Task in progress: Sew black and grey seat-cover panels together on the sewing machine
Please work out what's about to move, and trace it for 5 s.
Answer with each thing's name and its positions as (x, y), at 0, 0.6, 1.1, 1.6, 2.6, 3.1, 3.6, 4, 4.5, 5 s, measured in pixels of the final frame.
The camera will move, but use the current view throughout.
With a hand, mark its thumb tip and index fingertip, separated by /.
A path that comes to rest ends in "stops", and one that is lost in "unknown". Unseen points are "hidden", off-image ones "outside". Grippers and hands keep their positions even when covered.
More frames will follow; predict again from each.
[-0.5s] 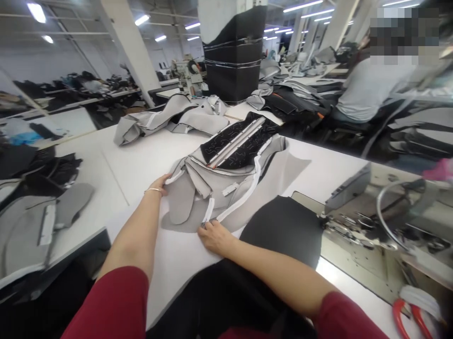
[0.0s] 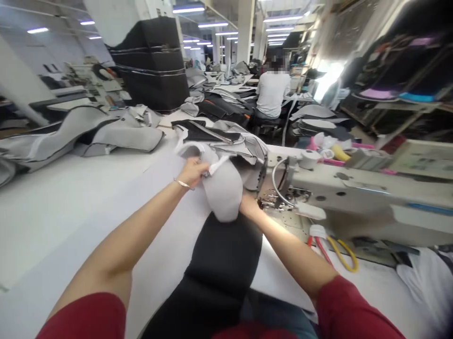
grey and black seat cover with white trim: (223, 160) (219, 177) (220, 168) (215, 162) (214, 157) stops
black fabric panel with grey backing: (216, 273) (217, 299) (219, 284) (228, 272) (227, 274) (230, 273) (230, 274) (230, 275) (235, 277) (236, 279)
left hand: (209, 169)/(207, 167) (226, 224)/(228, 229) (247, 214)/(247, 213) (250, 213)/(255, 209) (257, 211)/(256, 211) (259, 213)/(258, 216) (258, 214)/(259, 210) (256, 207)/(255, 209) stops

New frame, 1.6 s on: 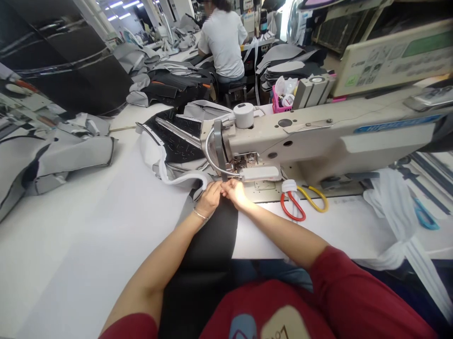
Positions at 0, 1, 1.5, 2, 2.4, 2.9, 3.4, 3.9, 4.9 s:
black fabric panel with grey backing: (205, 254) (206, 256) (208, 254) (209, 255) (210, 255) (215, 255) (217, 257) (217, 258) (197, 267)
left hand: (219, 192)/(225, 186) (228, 187)/(228, 186) (229, 188)/(230, 191) (229, 189)/(230, 185) (227, 183)/(228, 185) (228, 182)/(229, 184) (227, 184)/(230, 184) (229, 186)/(230, 185) (227, 197)/(230, 198)
right hand: (223, 185)/(223, 188) (232, 206)/(225, 198) (234, 201)/(229, 193) (235, 199)/(232, 192) (235, 199)/(234, 195) (237, 197)/(236, 195) (236, 198)/(237, 197) (238, 197)/(236, 193) (225, 216)/(221, 209)

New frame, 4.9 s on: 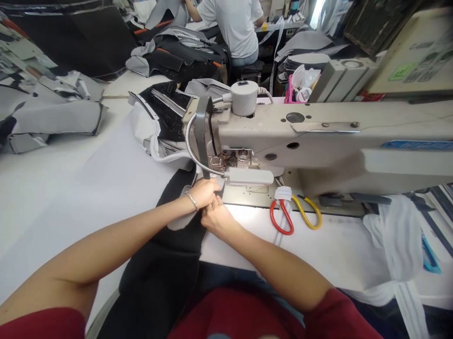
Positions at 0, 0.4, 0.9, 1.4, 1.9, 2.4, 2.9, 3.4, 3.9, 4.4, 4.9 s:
grey and black seat cover with white trim: (163, 124) (161, 122) (161, 123) (161, 122) (161, 118) (159, 115) (160, 119) (151, 111) (158, 115) stops
black fabric panel with grey backing: (164, 264) (165, 261) (175, 253) (180, 246) (183, 245) (186, 242) (182, 239) (181, 234) (178, 238) (180, 235) (184, 238)
left hand: (213, 193)/(217, 195) (213, 193)/(218, 193) (215, 192)/(221, 189) (214, 186)/(222, 187) (216, 188)/(219, 192) (216, 182)/(221, 184) (186, 178)/(179, 183) (189, 159)/(181, 154) (208, 182)/(214, 176) (210, 174)/(214, 179) (221, 184)/(218, 187)
right hand: (207, 213)/(204, 204) (202, 222)/(198, 212) (208, 217)/(205, 213) (212, 206)/(209, 202) (216, 205)/(209, 199) (226, 194)/(214, 187) (228, 185)/(220, 186) (222, 187)/(221, 187) (219, 196)/(216, 191) stops

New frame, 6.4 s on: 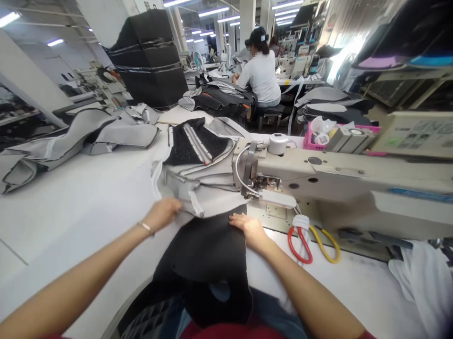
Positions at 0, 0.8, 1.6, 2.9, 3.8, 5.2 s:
grey and black seat cover with white trim: (198, 162) (193, 166) (198, 168) (192, 167) (174, 189) (179, 183)
black fabric panel with grey backing: (209, 259) (209, 255) (209, 258) (197, 268) (188, 287) (195, 291)
left hand: (173, 204)/(180, 206) (220, 218)/(219, 222) (231, 220)/(233, 221) (181, 212)/(185, 205) (204, 232)/(209, 223) (232, 231)/(235, 232)
right hand: (235, 231)/(227, 224) (237, 232)/(227, 229) (228, 236)/(221, 230) (231, 259)/(220, 247) (217, 255)/(217, 253) (225, 259)/(225, 260)

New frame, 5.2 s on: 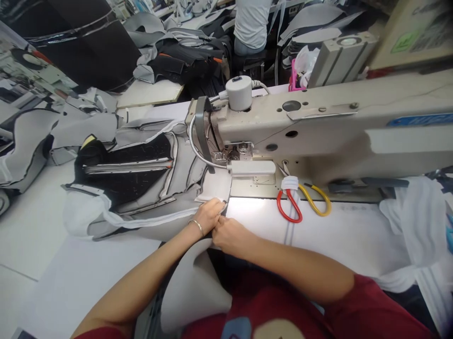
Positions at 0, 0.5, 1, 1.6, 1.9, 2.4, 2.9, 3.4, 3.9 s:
grey and black seat cover with white trim: (145, 176) (143, 174) (140, 172) stops
black fabric panel with grey backing: (191, 273) (200, 256) (210, 238) (210, 237) (211, 238) (207, 242) (202, 249) stops
left hand: (221, 209)/(225, 209) (225, 196)/(229, 197) unknown
right hand: (217, 237)/(218, 238) (225, 216)/(224, 218) (225, 198)/(220, 197) (226, 196)/(220, 195) (227, 196)/(222, 197) (233, 210)/(225, 211) (220, 216)/(217, 214) stops

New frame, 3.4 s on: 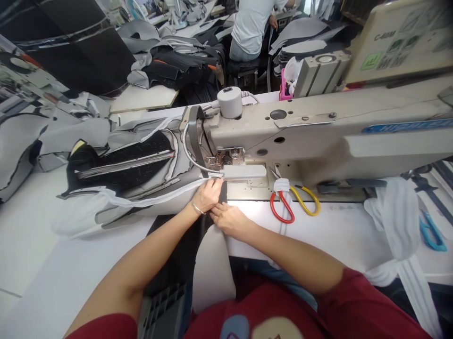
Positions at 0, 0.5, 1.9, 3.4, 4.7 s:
grey and black seat cover with white trim: (134, 174) (131, 175) (133, 174) (108, 176) (103, 206)
black fabric panel with grey backing: (198, 254) (197, 253) (199, 248) (178, 235) (196, 237)
left hand: (219, 190)/(223, 181) (217, 186)/(222, 178) (224, 186)/(227, 181) (111, 195)/(126, 189) (204, 198)/(216, 200)
right hand: (217, 220)/(212, 216) (217, 220)/(211, 215) (219, 210)/(218, 213) (220, 250)/(207, 246) (215, 221)/(209, 218)

